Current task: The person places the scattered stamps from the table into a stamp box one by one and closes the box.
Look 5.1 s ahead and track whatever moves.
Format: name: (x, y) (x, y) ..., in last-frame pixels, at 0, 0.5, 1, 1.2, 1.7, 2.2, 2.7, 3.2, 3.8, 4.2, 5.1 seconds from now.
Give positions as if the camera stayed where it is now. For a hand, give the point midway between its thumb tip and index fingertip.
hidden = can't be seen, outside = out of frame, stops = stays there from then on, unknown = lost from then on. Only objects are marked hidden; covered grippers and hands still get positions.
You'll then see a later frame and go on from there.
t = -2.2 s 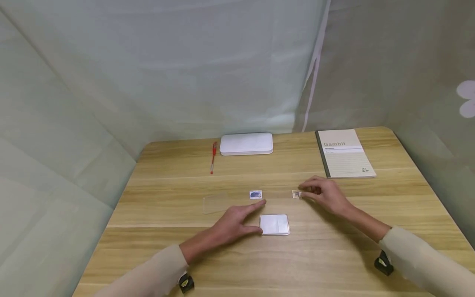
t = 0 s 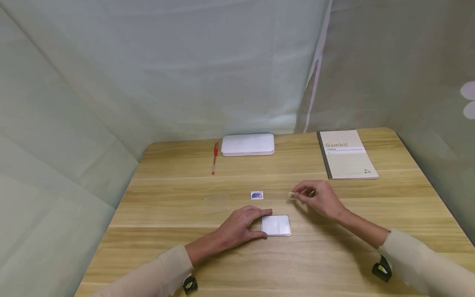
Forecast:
beige postage stamp: (292, 196) (284, 215) (284, 225) stops
right hand: (287, 197) (279, 214) (277, 222) (277, 222) (277, 224) (277, 225) (278, 223) (275, 214) (272, 214) (273, 225) (274, 227)

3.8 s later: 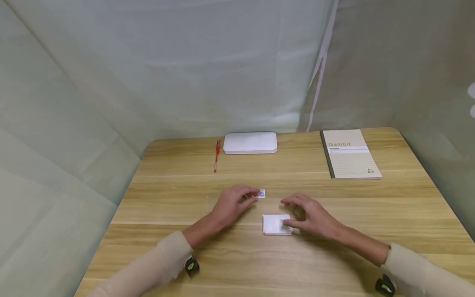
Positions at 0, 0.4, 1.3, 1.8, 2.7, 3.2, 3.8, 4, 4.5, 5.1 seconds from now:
blue postage stamp: (259, 194) (259, 194) (260, 194) (259, 194) (259, 194) (260, 194) (259, 193) (260, 195) (265, 206) (273, 224)
left hand: (250, 197) (245, 187) (248, 191) (248, 192) (248, 193) (248, 193) (245, 193) (246, 196) (254, 205) (261, 222)
right hand: (274, 213) (275, 224) stops

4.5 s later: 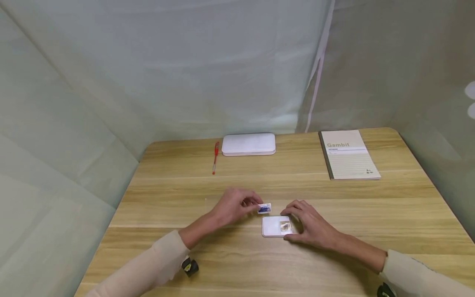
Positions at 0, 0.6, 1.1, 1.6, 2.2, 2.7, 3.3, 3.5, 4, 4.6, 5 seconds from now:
blue postage stamp: (264, 208) (271, 225) stops
left hand: (252, 207) (260, 223) (259, 223) (259, 223) (260, 222) (260, 222) (251, 211) (242, 204) (211, 196) (199, 204) (200, 206)
right hand: (275, 228) (276, 228) (275, 227) (276, 227) (276, 228) (276, 227) (274, 223) (270, 214) (251, 195) (226, 203) (221, 203)

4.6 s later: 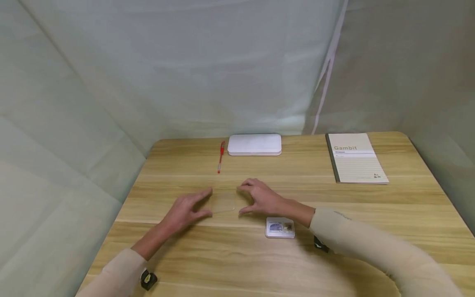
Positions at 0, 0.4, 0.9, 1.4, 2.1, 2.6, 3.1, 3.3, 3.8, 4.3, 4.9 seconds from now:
clear plastic box lid: (223, 203) (223, 202) (224, 202) (223, 202) (238, 198) (259, 202) (274, 214) (279, 218) (283, 225) stops
left hand: (203, 202) (204, 204) (205, 205) (205, 204) (217, 199) (240, 202) (255, 214) (259, 218) (263, 224) stops
right hand: (230, 202) (225, 202) (222, 203) (222, 203) (235, 197) (258, 201) (275, 215) (279, 219) (283, 226) stops

